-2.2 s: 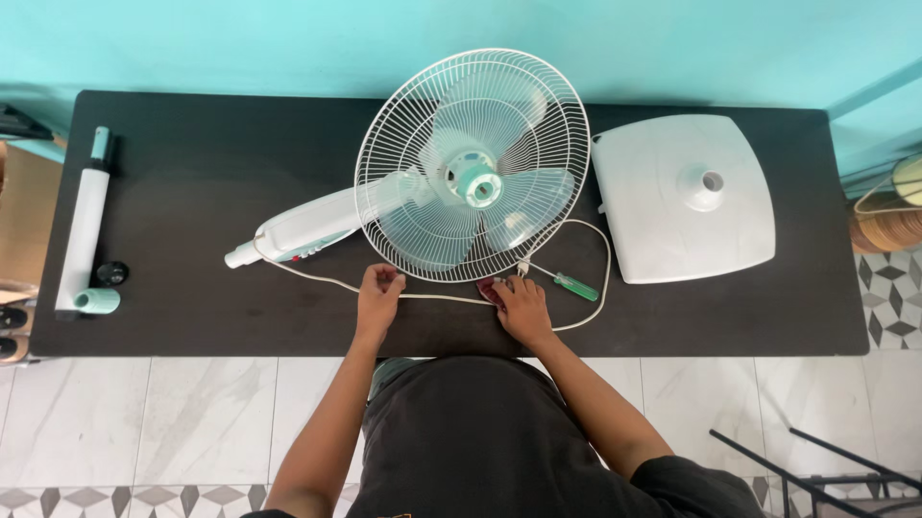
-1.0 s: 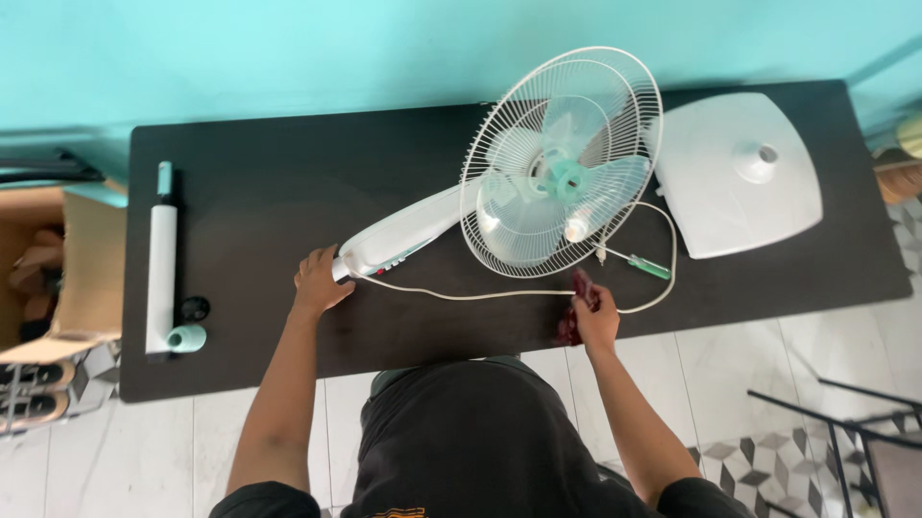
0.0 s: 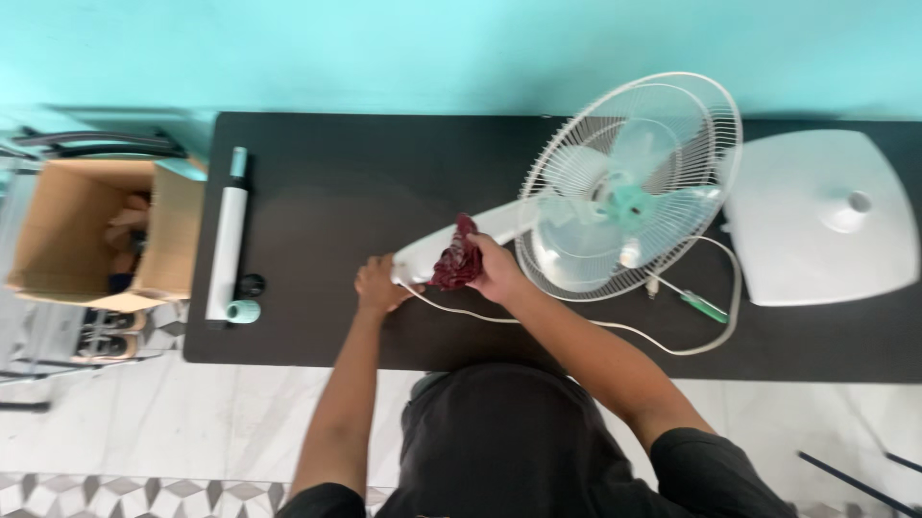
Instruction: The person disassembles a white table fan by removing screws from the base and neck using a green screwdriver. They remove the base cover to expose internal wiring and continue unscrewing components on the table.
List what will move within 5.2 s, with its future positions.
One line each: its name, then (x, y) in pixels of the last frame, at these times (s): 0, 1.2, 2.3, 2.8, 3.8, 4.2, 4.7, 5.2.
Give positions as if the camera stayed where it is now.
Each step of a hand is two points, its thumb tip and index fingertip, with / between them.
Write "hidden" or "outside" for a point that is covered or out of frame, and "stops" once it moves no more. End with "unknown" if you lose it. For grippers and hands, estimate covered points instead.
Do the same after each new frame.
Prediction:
white fan with wire guard and neck: (579, 209) (579, 212) (605, 210) (657, 245) (657, 226) (654, 231) (657, 234) (644, 227)
red patterned cloth: (458, 256) (447, 201) stops
green screwdriver: (696, 301) (696, 301) (696, 301) (696, 301) (696, 301) (696, 301) (707, 321) (718, 342)
left hand: (419, 291)/(388, 255) (409, 306)/(399, 272) (427, 288)/(409, 270) (456, 298)/(451, 281) (467, 270)/(457, 262) (469, 273)/(459, 260) (463, 278)/(461, 259) (464, 274)/(450, 261)
right hand: (470, 236)/(460, 237) (674, 68)/(685, 101) (807, 154)/(825, 123) (872, 303)/(862, 278) (797, 302)/(773, 278) (740, 327)/(739, 314) (702, 322)/(728, 320) (701, 352)/(724, 349)

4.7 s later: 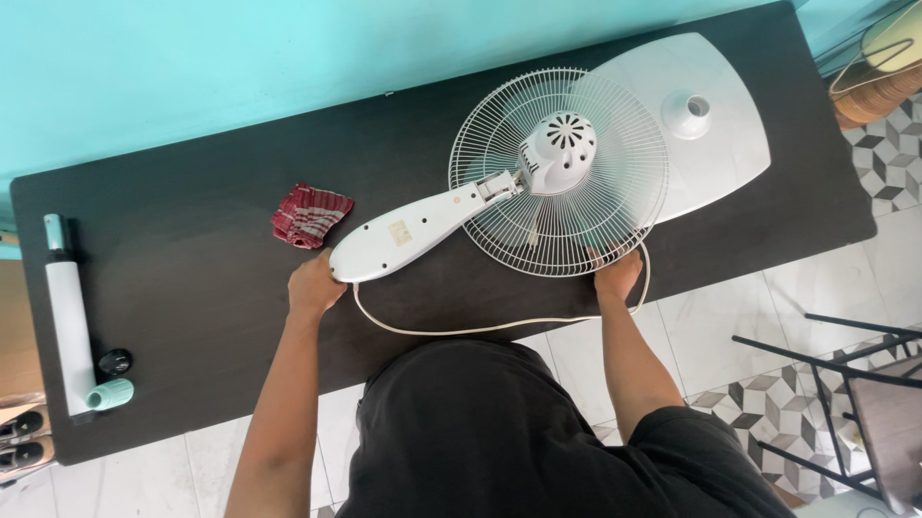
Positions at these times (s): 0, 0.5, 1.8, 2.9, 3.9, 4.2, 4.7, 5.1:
white fan with wire guard and neck: (520, 180) (507, 176) (494, 176) (503, 171) stops
green screwdriver: (591, 250) (601, 267) (399, 243) (346, 317) (335, 319) (334, 317) (336, 329) (332, 320)
left hand: (343, 280)/(335, 262) (345, 274)/(326, 267) (345, 301)/(331, 280) (359, 302)/(347, 282) stops
right hand: (589, 251)/(610, 242) (596, 279)/(615, 270) (399, 251)/(399, 232) (341, 330)/(341, 314) (325, 332)/(315, 312) (318, 334)/(322, 309) (313, 345)/(301, 324) (317, 333)/(310, 314)

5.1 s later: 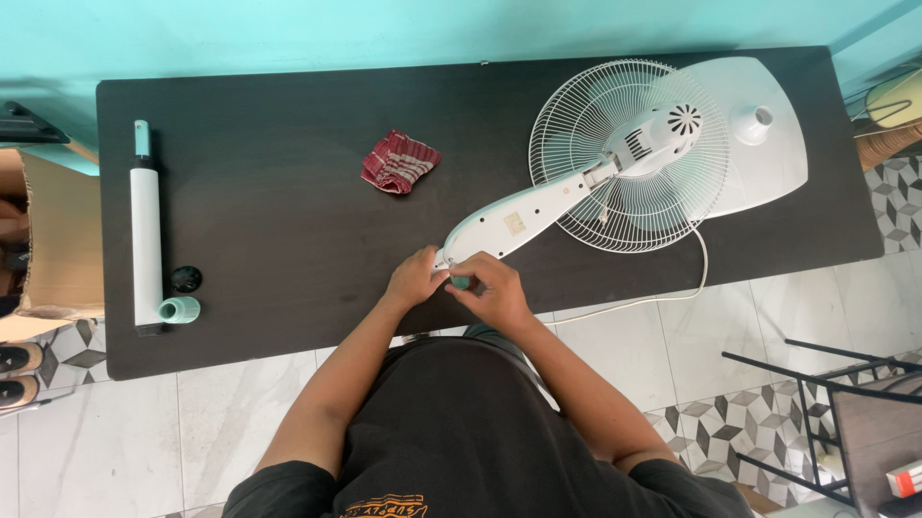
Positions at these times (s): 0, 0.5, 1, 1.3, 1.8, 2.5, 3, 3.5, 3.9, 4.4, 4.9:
green screwdriver: (460, 279) (450, 283) (448, 281) (449, 283) (444, 287) (456, 287) (465, 288) (452, 315) (475, 334) (467, 324) (457, 315)
left hand: (445, 273)/(436, 251) (438, 283)/(432, 243) (447, 287)/(451, 265) (445, 292)/(451, 262) (443, 286)/(447, 271) (443, 298)/(450, 278) (449, 295)/(459, 273) (424, 298)/(424, 265) (461, 329)/(470, 295) (452, 320)/(464, 295) (446, 316)/(453, 295)
right hand: (448, 288)/(451, 268) (447, 301)/(445, 280) (447, 303)/(443, 268) (443, 298)/(448, 277) (442, 301)/(448, 282) (437, 318)/(427, 295) (454, 301)/(456, 281) (451, 330)/(453, 314) (475, 346)/(477, 335) (461, 338)/(464, 316) (458, 335)/(453, 306)

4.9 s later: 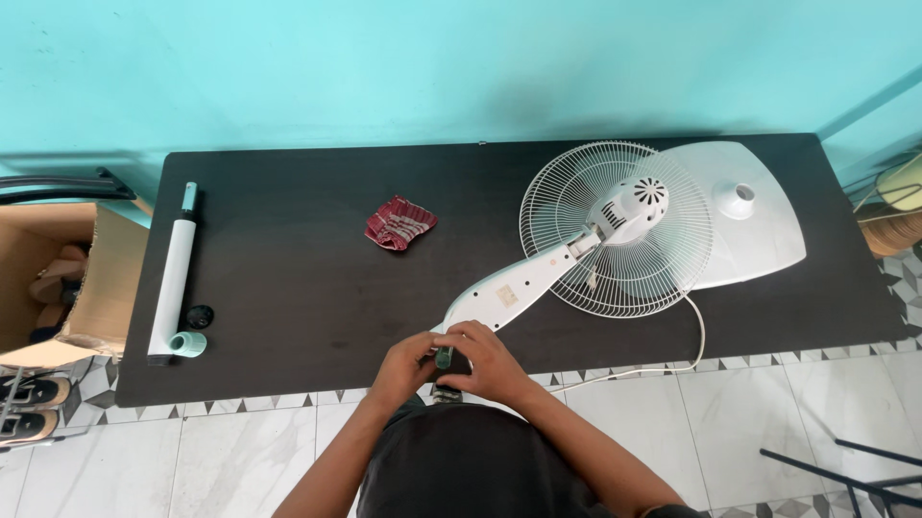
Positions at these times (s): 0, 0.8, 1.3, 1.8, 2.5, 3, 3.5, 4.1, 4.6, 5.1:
green screwdriver: (444, 357) (445, 355) (444, 352) (444, 349) (446, 346) (451, 341) (448, 338) (440, 347) stops
left hand: (437, 361)/(445, 340) (445, 360)/(452, 332) (439, 354)/(443, 335) (441, 350)/(439, 331) (445, 355)/(442, 330) (454, 349)/(445, 327) (451, 343)/(439, 325) (446, 347)/(437, 328) (446, 352)/(438, 335) (438, 355)/(430, 333)
right hand: (444, 378)/(440, 348) (435, 365)/(442, 346) (433, 363)/(436, 342) (431, 362)/(436, 335) (439, 359)/(435, 337) (440, 356)/(447, 334) (440, 351)/(444, 327) (436, 359)/(430, 337) stops

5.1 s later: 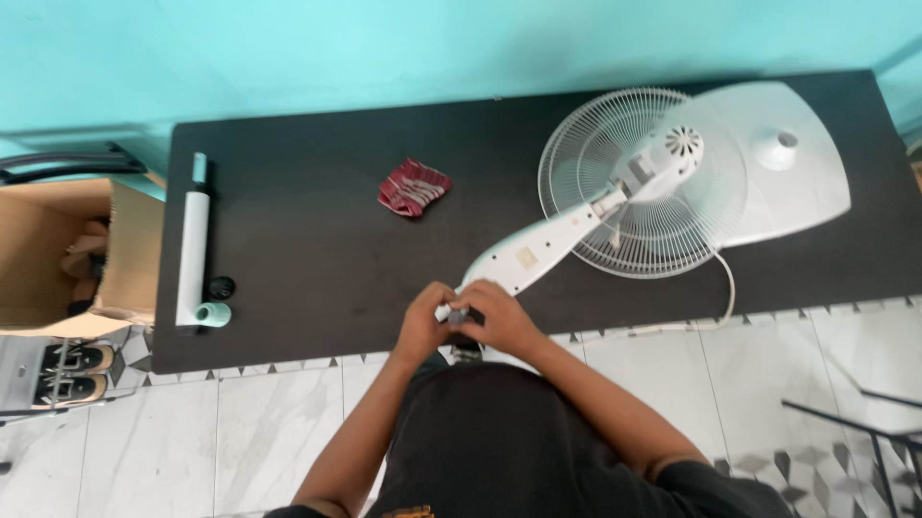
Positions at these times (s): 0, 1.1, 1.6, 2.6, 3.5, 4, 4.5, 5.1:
green screwdriver: (460, 315) (468, 317) hidden hidden (495, 301) (476, 312) (479, 317) (508, 304)
left hand: (463, 321)/(453, 299) (459, 321)/(464, 302) (460, 322)/(469, 302) (448, 311)/(451, 290) (444, 320)/(438, 307) (457, 315)/(457, 279) (455, 310)/(457, 278) (455, 307)/(458, 278)
right hand: (457, 327)/(450, 304) (453, 329)/(450, 307) (462, 332)/(441, 311) (467, 344)/(447, 328) (504, 320)/(498, 294) (482, 324)/(467, 301) (479, 334)/(481, 318) (520, 327)/(511, 308)

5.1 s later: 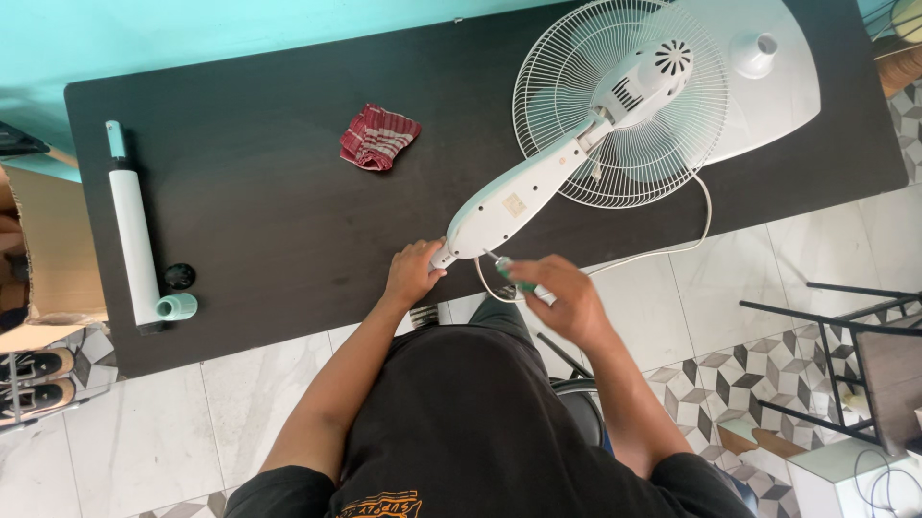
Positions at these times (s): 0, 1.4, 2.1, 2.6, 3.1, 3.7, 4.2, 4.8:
white fan with wire guard and neck: (605, 125) (611, 122) (619, 131) (622, 133) (625, 133) (624, 132) (625, 136) (637, 136)
green screwdriver: (509, 269) (508, 231) (513, 247) (509, 242) (516, 240) (504, 245) (500, 242) (512, 244)
left hand: (443, 272)/(442, 241) (449, 271)/(448, 239) (501, 244)/(510, 220) (500, 249)/(513, 225) (504, 248)/(518, 219) (494, 244)/(504, 224) (490, 248)/(495, 223) (504, 252)/(504, 227)
right hand: (523, 291)/(513, 274) (507, 246)/(511, 221) (509, 252)/(501, 229) (513, 257)/(499, 237) (516, 249)/(505, 224) (500, 255)/(496, 227) (496, 263)/(494, 230) (509, 259)/(511, 234)

